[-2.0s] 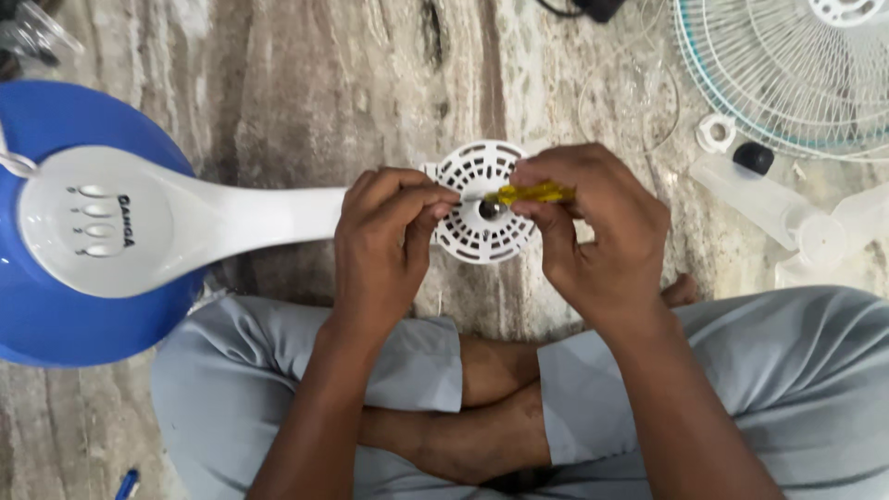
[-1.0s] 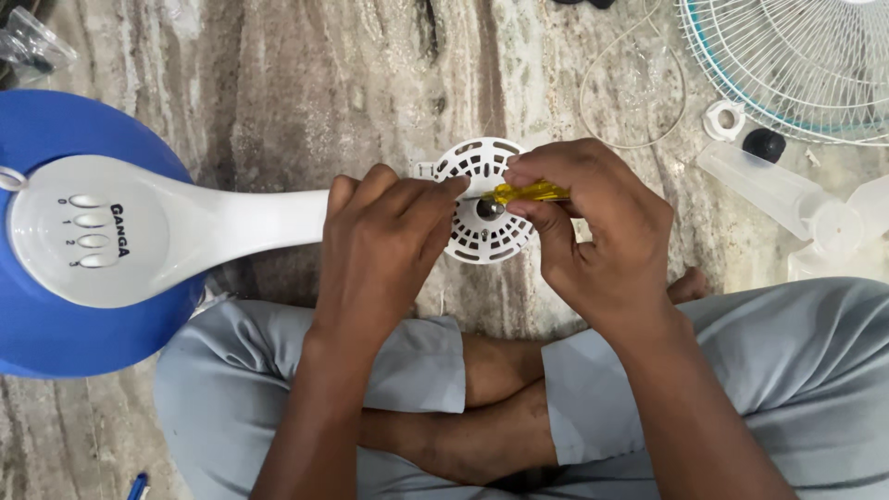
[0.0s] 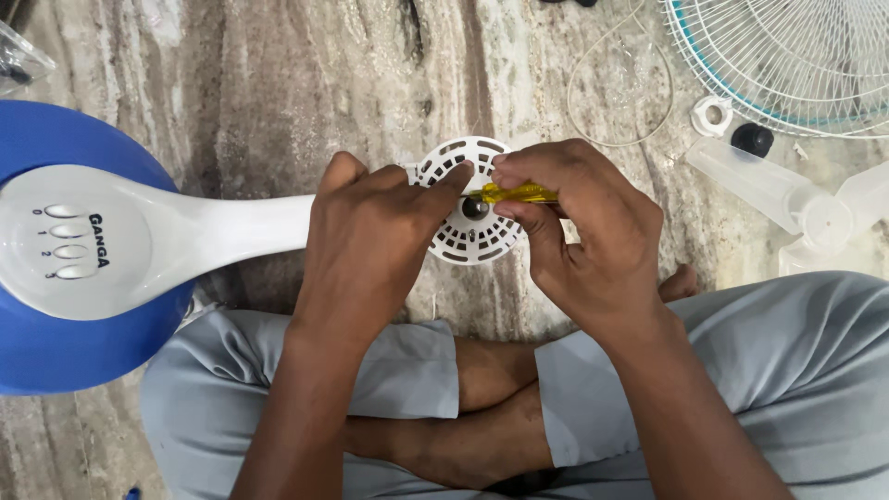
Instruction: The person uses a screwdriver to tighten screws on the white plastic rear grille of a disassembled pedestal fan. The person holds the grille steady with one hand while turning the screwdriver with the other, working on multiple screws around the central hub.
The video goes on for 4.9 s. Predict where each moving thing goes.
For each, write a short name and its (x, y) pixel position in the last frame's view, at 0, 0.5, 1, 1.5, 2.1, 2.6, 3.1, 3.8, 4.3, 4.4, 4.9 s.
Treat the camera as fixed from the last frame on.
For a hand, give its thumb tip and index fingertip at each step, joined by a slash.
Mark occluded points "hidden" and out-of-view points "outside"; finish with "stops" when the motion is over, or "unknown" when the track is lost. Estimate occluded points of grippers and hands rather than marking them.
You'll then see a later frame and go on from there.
yellow-handled screwdriver: (514, 194) (512, 194) (506, 204) (488, 214) stops
left hand: (436, 205)/(465, 168) (440, 206)/(454, 165) (440, 218)/(433, 143) (442, 218)/(434, 136) (446, 219)/(434, 147) (447, 220)/(439, 160) (444, 223)/(438, 197) (442, 220)/(440, 199) (443, 223)/(440, 202) (443, 221)/(440, 201) (437, 218)/(440, 198)
right hand: (500, 192)/(506, 164) (502, 190)/(510, 168) (501, 196)/(513, 177) (488, 211)/(496, 194) (490, 209)/(494, 191) (491, 210)/(497, 199) (490, 209)/(506, 197) (493, 210)/(501, 196) (487, 209)/(508, 195) (486, 210)/(511, 193) (489, 213)/(502, 199)

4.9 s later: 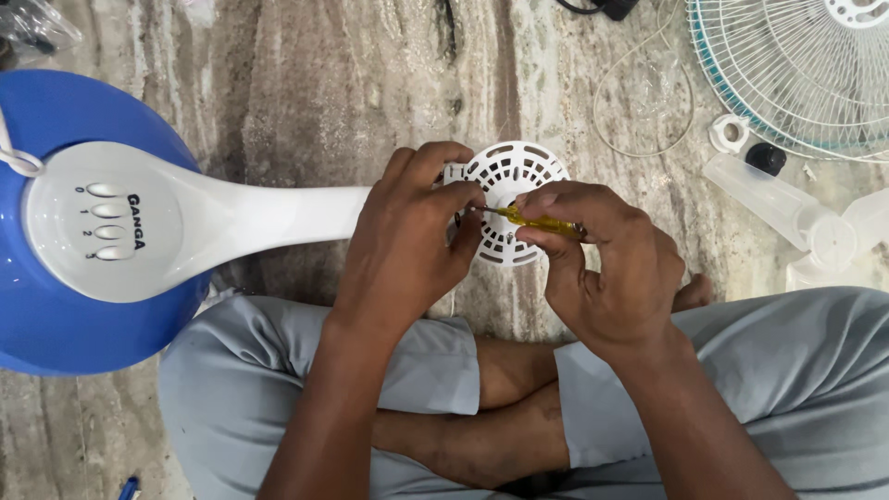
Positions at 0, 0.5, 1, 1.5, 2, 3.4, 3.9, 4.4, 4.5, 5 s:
yellow-handled screwdriver: (532, 219) (533, 218) (516, 217) (510, 212) (514, 211) (500, 220) (518, 236) (514, 230) (516, 238) (515, 222)
blue and white fan body: (218, 219) (219, 217) (220, 216) (216, 217) (219, 219) (219, 229) (226, 234) stops
right hand: (529, 218)/(548, 204) (524, 212)/(553, 200) (526, 233)/(511, 173) (508, 223)/(511, 181) (486, 222)/(522, 187) (525, 230)/(490, 190) (488, 238)/(532, 226) (514, 243)/(498, 198) (503, 249)/(496, 215) (479, 252)/(497, 177)

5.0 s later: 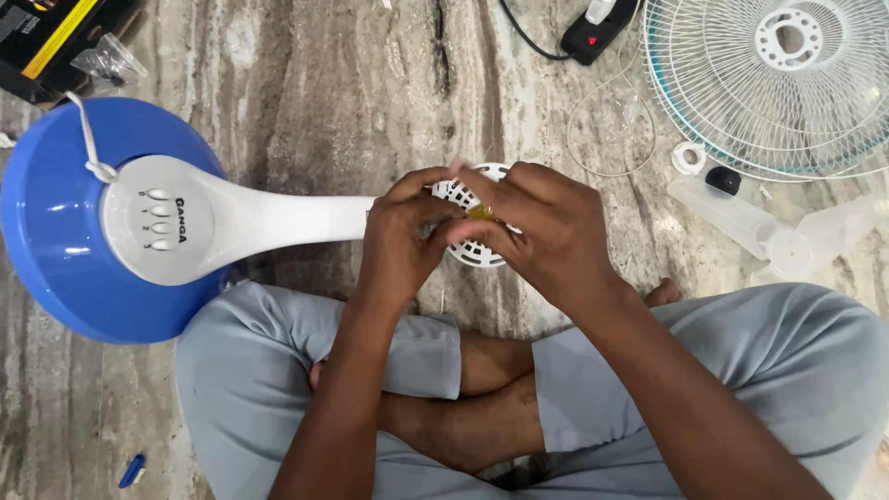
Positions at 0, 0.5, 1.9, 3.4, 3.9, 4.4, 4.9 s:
yellow-handled screwdriver: (481, 214) (492, 225) (522, 204) (514, 211) (514, 208) (510, 211) (549, 187)
blue and white fan body: (247, 222) (247, 221) (245, 219) (245, 218) (247, 218) (248, 228) (245, 194)
small metal screw: hidden hidden (466, 215) (462, 216) (465, 208) (444, 207) (417, 147)
left hand: (460, 223)/(460, 207) (461, 226)/(461, 206) (467, 227)/(459, 212) (469, 226)/(464, 215) (467, 207)/(463, 200) (446, 201)/(450, 202) (420, 150)/(424, 144)
right hand: (452, 239)/(465, 176) (466, 229)/(496, 217) (493, 211)/(527, 198) (487, 220)/(520, 193) (489, 218)/(521, 194) (482, 204)/(504, 201) (514, 186)/(529, 175)

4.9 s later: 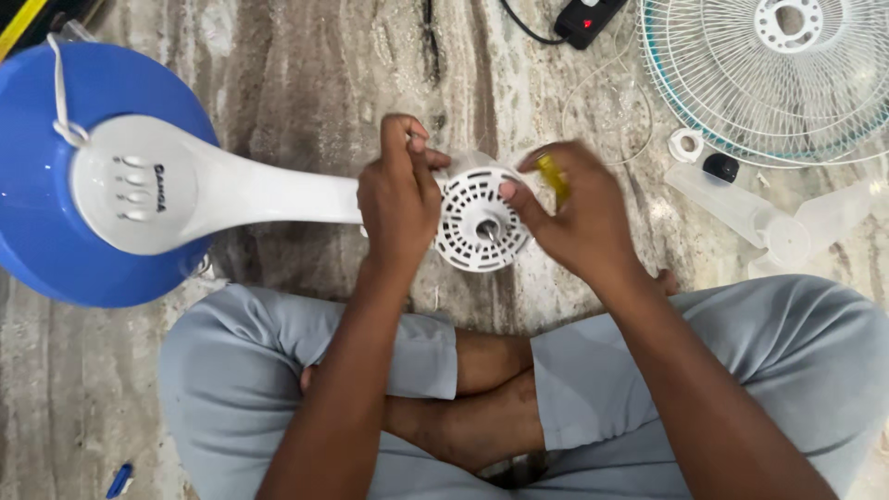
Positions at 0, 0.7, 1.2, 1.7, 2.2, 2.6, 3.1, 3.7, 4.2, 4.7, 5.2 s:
blue and white fan body: (232, 190) (230, 224) (231, 216) (229, 214) (229, 217) (229, 210) stops
small metal screw: (413, 136) (414, 170) (436, 193) (456, 202) (416, 196) (418, 191) (447, 195) (468, 212) (461, 207) stops
left hand: (416, 140)/(420, 133) (415, 172)/(416, 168) (437, 195)/(436, 180) (451, 202)/(450, 194) (426, 188)/(428, 191) (423, 182)/(428, 186) (451, 192)/(451, 192) (466, 223)/(467, 208) (459, 224)/(459, 198) (455, 225)/(453, 212) (460, 215)/(450, 210)
right hand: (515, 175)/(530, 163) (508, 188)/(514, 167) stops

